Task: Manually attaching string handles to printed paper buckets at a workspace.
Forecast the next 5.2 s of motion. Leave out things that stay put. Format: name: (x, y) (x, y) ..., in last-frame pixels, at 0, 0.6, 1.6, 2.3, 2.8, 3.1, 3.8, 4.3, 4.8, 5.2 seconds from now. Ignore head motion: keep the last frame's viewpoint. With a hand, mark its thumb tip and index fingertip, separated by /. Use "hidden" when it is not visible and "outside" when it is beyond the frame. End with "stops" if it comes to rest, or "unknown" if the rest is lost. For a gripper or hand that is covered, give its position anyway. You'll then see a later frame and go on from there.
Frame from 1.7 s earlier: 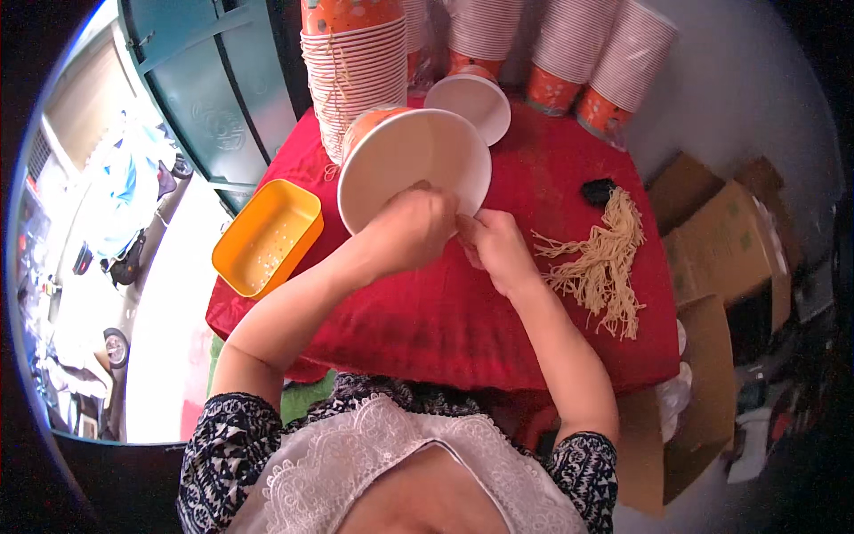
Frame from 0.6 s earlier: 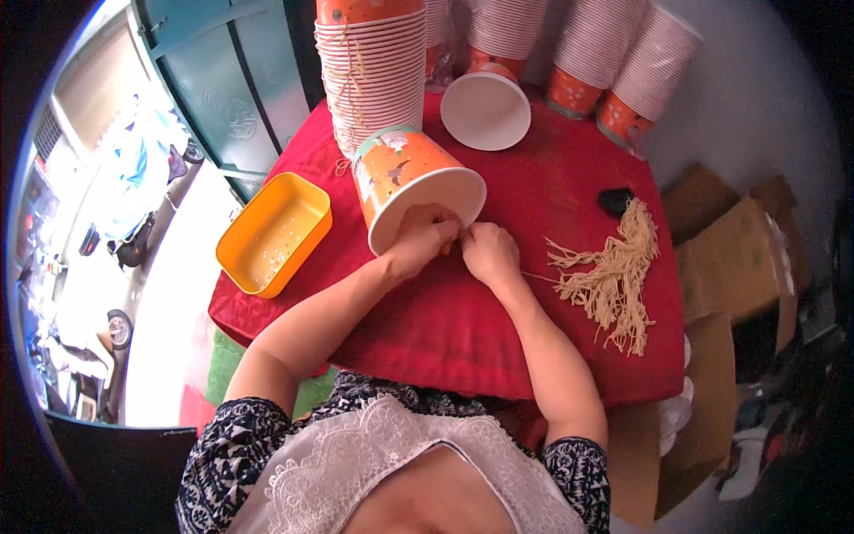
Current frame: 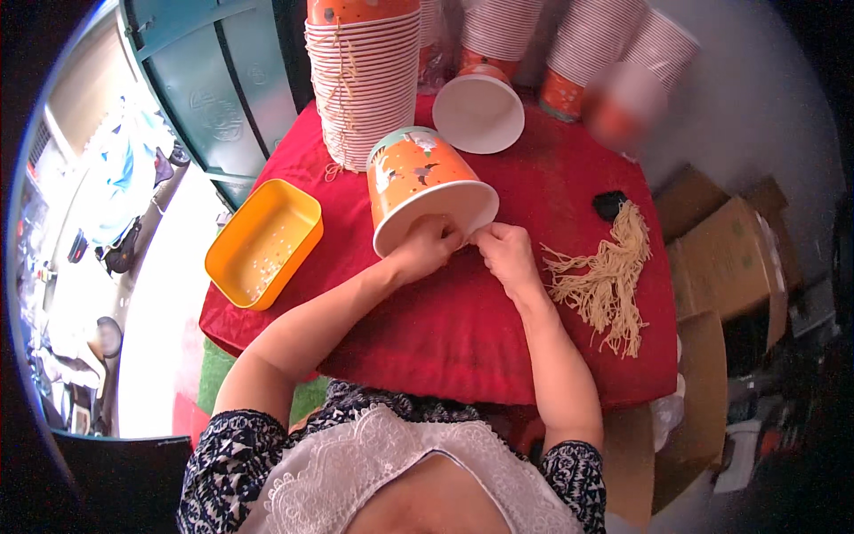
beige string piece: (472, 243) (456, 240) (462, 239) (457, 248) (416, 326) stops
right hand: (475, 234)/(471, 242) (466, 239)/(463, 238) (468, 239)/(468, 232) (461, 252)/(466, 250) (453, 265)/(459, 264) (471, 236)/(472, 225) (469, 236)/(466, 219) (473, 236)/(461, 218) (467, 237)/(458, 227) (467, 240)/(462, 232)

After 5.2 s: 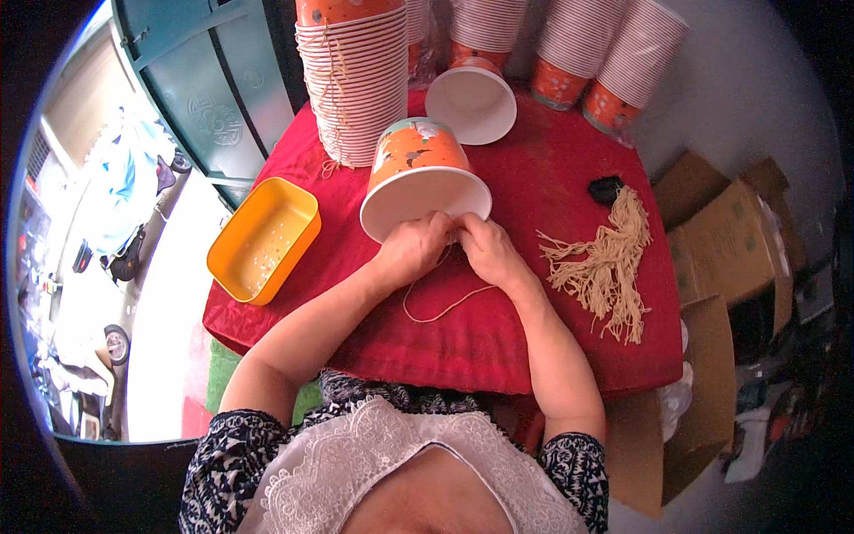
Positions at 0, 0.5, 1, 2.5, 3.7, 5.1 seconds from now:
orange printed paper bucket: (423, 179) (422, 181) (412, 180) stops
beige string piece: (418, 320) (421, 320) (422, 321) (429, 314) (467, 290) (465, 289)
left hand: (449, 237)/(441, 226) (443, 235)/(440, 229) (434, 224)/(433, 223) (448, 225)/(444, 229) (452, 231)/(448, 226) (453, 231)/(451, 228)
right hand: (463, 230)/(458, 223) (459, 235)/(461, 229) (458, 245)/(457, 240) (454, 244)/(462, 240) (472, 242)/(470, 232) (461, 240)/(465, 224)

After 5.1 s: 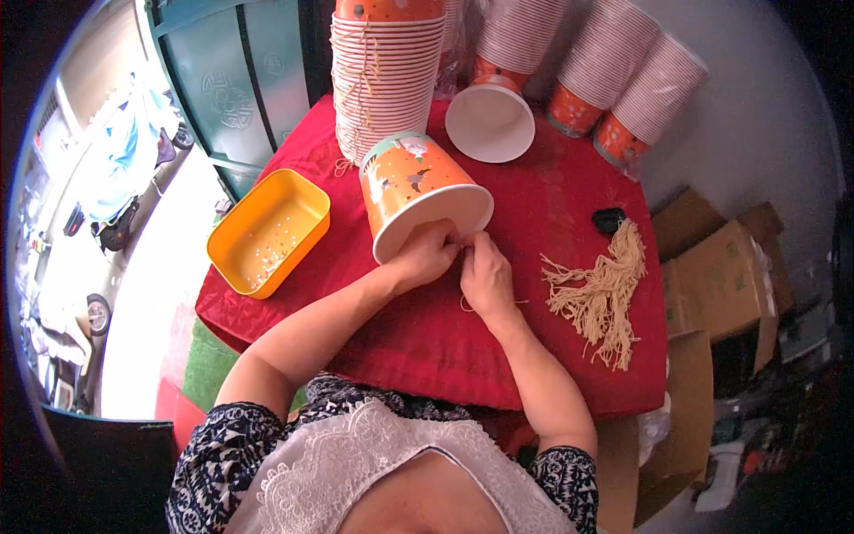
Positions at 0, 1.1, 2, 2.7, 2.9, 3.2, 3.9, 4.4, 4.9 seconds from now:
beige string piece: (463, 303) (463, 304) (464, 305) (519, 300) (517, 298) (463, 304) stops
left hand: (458, 244)/(455, 241) (443, 245)/(443, 242) (441, 252)/(441, 252) (442, 246)/(441, 244) (442, 246)/(440, 244) (440, 247)/(439, 246) (439, 251)/(436, 253) (439, 244)/(434, 246) (435, 242)/(430, 239)
right hand: (464, 255)/(471, 239) (460, 250)/(462, 246) (460, 248)/(464, 243) (454, 256)/(458, 248) (453, 257)/(457, 247) (456, 251)/(459, 247) (456, 248)/(453, 246) (464, 257)/(463, 252) (470, 259)/(466, 256)

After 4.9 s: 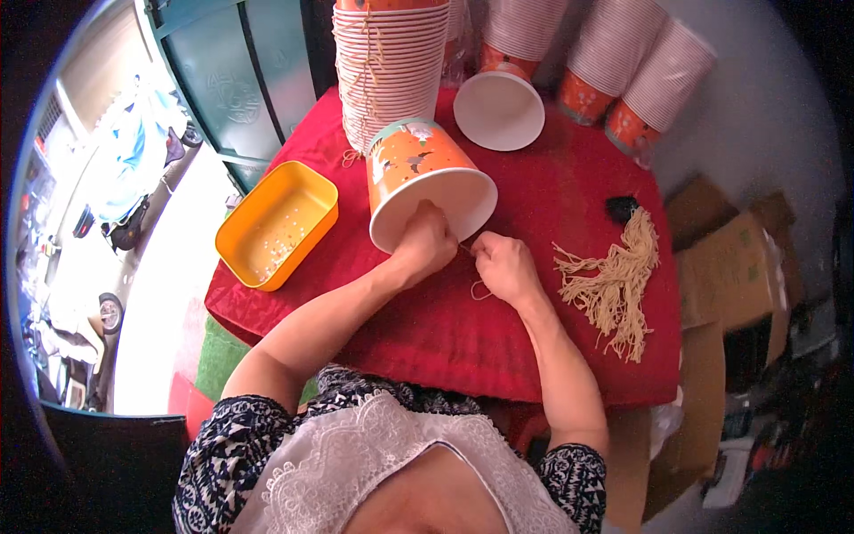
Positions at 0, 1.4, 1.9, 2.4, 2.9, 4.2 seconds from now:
orange printed paper bucket: (426, 180) (437, 255) (435, 162) (415, 173) (401, 180) (401, 180)
beige string piece: (472, 290) (523, 255) (492, 138) (524, 180) (515, 200) (443, 234)
left hand: (445, 232)/(440, 229) (360, 291)/(427, 248) (408, 233)/(408, 226) (418, 201)/(417, 193) (437, 277)/(434, 257) (414, 293)/(407, 284)
right hand: (481, 249)/(476, 246) (501, 210)/(502, 206) (524, 165)/(535, 174) (583, 211)/(562, 226) (566, 221)/(552, 241) (432, 289)/(436, 290)

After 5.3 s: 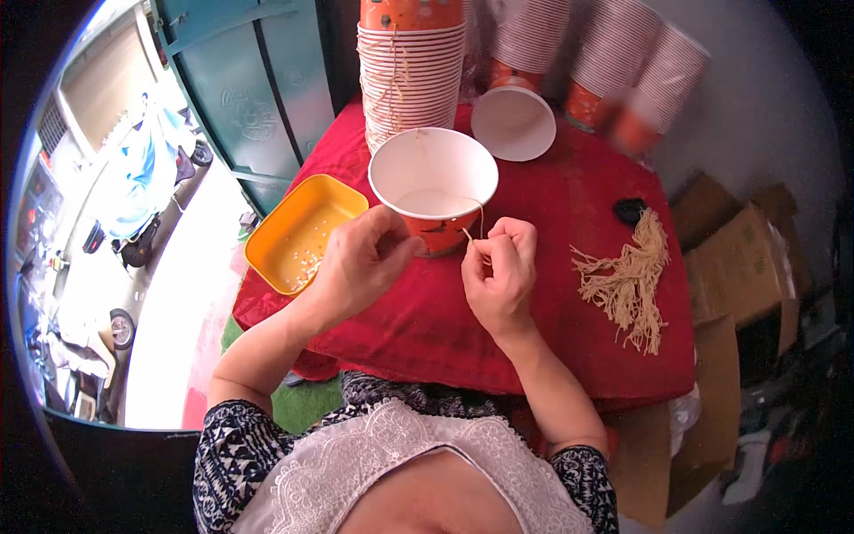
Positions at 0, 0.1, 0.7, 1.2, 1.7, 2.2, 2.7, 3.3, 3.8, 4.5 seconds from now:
orange printed paper bucket: (434, 188) (434, 188) (434, 188) (434, 188) (434, 188) (436, 191) (454, 156) (435, 204) (453, 203) (459, 204)
beige string piece: (480, 214) (480, 213) (475, 203) (470, 200) (471, 201) (473, 199) (458, 160) (457, 228) (467, 234) hidden
left hand: (414, 244)/(400, 239) (411, 244)/(399, 239) (403, 243)/(391, 240) (432, 185)/(438, 185) (452, 215)/(446, 219) (446, 206)/(442, 207) (456, 213)/(446, 208) (452, 259)/(453, 250) (471, 251)/(469, 250) (479, 250)/(479, 245)
right hand: (478, 245)/(483, 246) (474, 243)/(480, 246) (468, 236)/(475, 241) (462, 233)/(468, 231) (464, 225)/(469, 228) (474, 231)/(478, 215) (485, 220)/(493, 230) (495, 257)/(495, 252) (491, 264)/(495, 261) (494, 296)/(494, 293)

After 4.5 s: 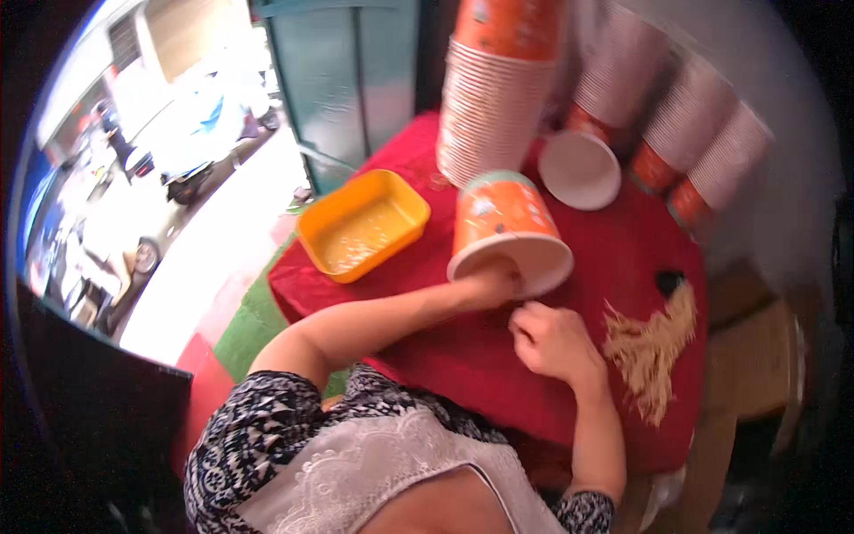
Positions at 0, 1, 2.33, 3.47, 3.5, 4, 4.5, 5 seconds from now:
beige string piece: hidden hidden (498, 272) (482, 262) (482, 262) (499, 273) (498, 276) (492, 257)
left hand: (516, 283)/(517, 278) (519, 284)/(529, 278) (509, 289)/(505, 286) (507, 293)/(505, 285) (507, 293)/(506, 285) (501, 290)/(500, 282) (501, 286)/(499, 284) (500, 281)/(499, 280)
right hand: (520, 331)/(522, 328) (525, 281)/(514, 259) (526, 291)/(524, 289) (521, 293)/(521, 283) (521, 293)/(522, 282) (522, 295)/(521, 278) (520, 294)/(520, 282) (512, 305)/(515, 299)

